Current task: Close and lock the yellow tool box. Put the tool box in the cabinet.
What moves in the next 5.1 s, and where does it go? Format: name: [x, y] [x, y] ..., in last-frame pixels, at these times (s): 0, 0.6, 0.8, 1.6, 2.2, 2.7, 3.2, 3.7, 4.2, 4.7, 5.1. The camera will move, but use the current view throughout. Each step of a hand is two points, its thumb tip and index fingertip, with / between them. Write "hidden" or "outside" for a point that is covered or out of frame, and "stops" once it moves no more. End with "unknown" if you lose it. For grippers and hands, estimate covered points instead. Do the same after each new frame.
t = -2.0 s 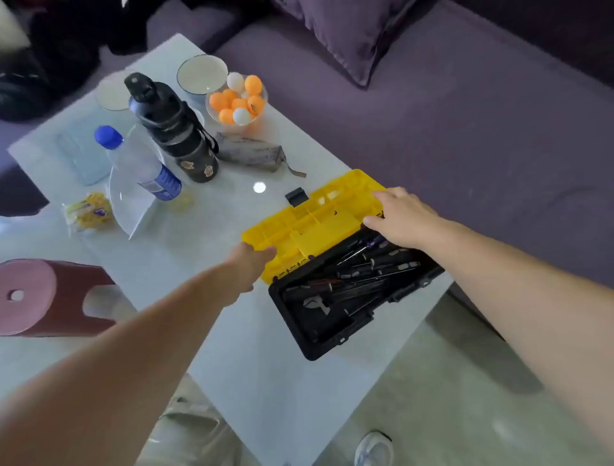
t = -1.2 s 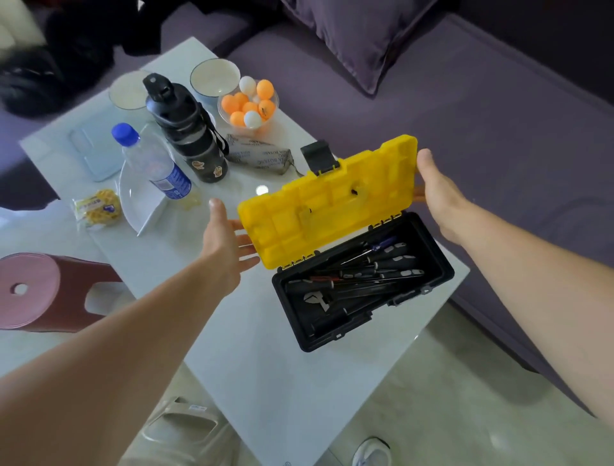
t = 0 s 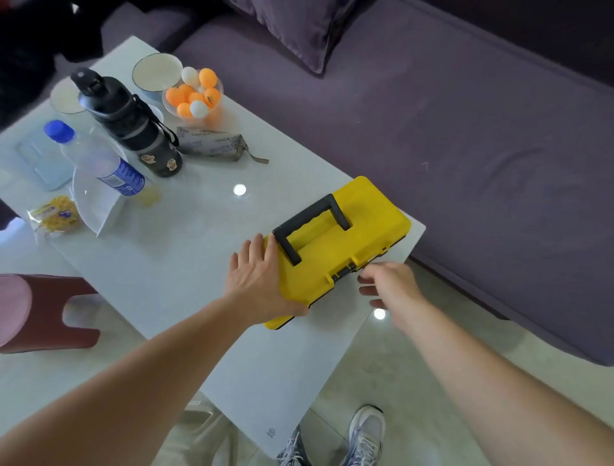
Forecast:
yellow and black tool box: [334, 250] [329, 249] [332, 255] [332, 256] [332, 255] [332, 255] [333, 258] [394, 235] hidden hidden hidden
left hand: [310, 310]/[275, 235] [298, 289]/[274, 235] [303, 301]/[275, 245] [317, 315]/[276, 249] [317, 314]/[275, 249] [317, 314]/[274, 248] [330, 233]/[323, 221] [420, 190]/[401, 197] unknown
right hand: [363, 275]/[359, 275] [342, 252]/[338, 262] [354, 281]/[361, 298] [339, 264]/[340, 287] [342, 270]/[347, 283] [345, 271]/[345, 270] [332, 318]/[338, 267] [408, 292]/[419, 238] unknown

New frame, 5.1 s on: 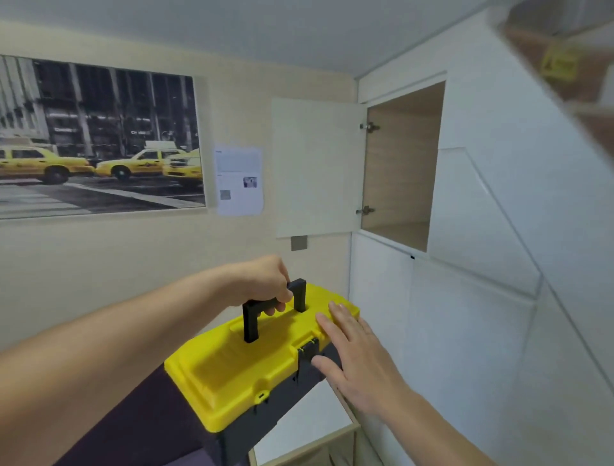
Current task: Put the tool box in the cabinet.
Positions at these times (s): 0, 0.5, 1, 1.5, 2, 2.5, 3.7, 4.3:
yellow and black tool box: [264, 365] [389, 239] [361, 215] [381, 203] [395, 204] [405, 212] [404, 208] [417, 208]
left hand: [289, 296]/[284, 301] [357, 234]/[354, 237] [364, 215]/[362, 218] [388, 202]/[387, 203] [412, 199]/[410, 201] [425, 200]/[424, 201] [400, 220]/[408, 210] [412, 216]/[417, 204]
right hand: [314, 355]/[318, 309] [379, 265]/[377, 242] [376, 236]/[377, 222] [393, 212]/[398, 208] [394, 208]/[403, 206] [399, 215]/[415, 207] [404, 217]/[415, 208] [422, 215]/[431, 210]

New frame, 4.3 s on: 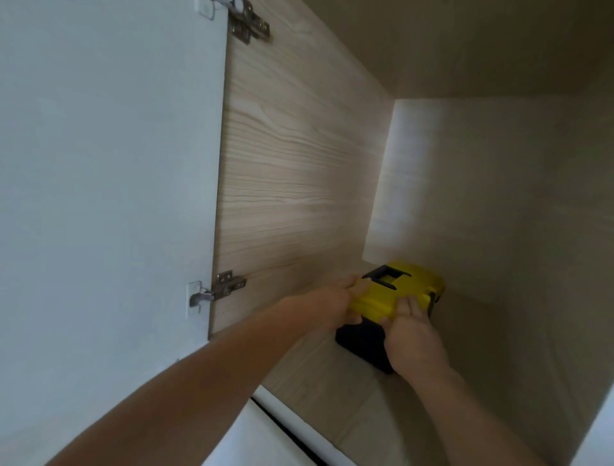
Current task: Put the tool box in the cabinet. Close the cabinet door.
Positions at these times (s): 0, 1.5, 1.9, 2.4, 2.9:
white cabinet door: [106, 207] outside hidden hidden hidden

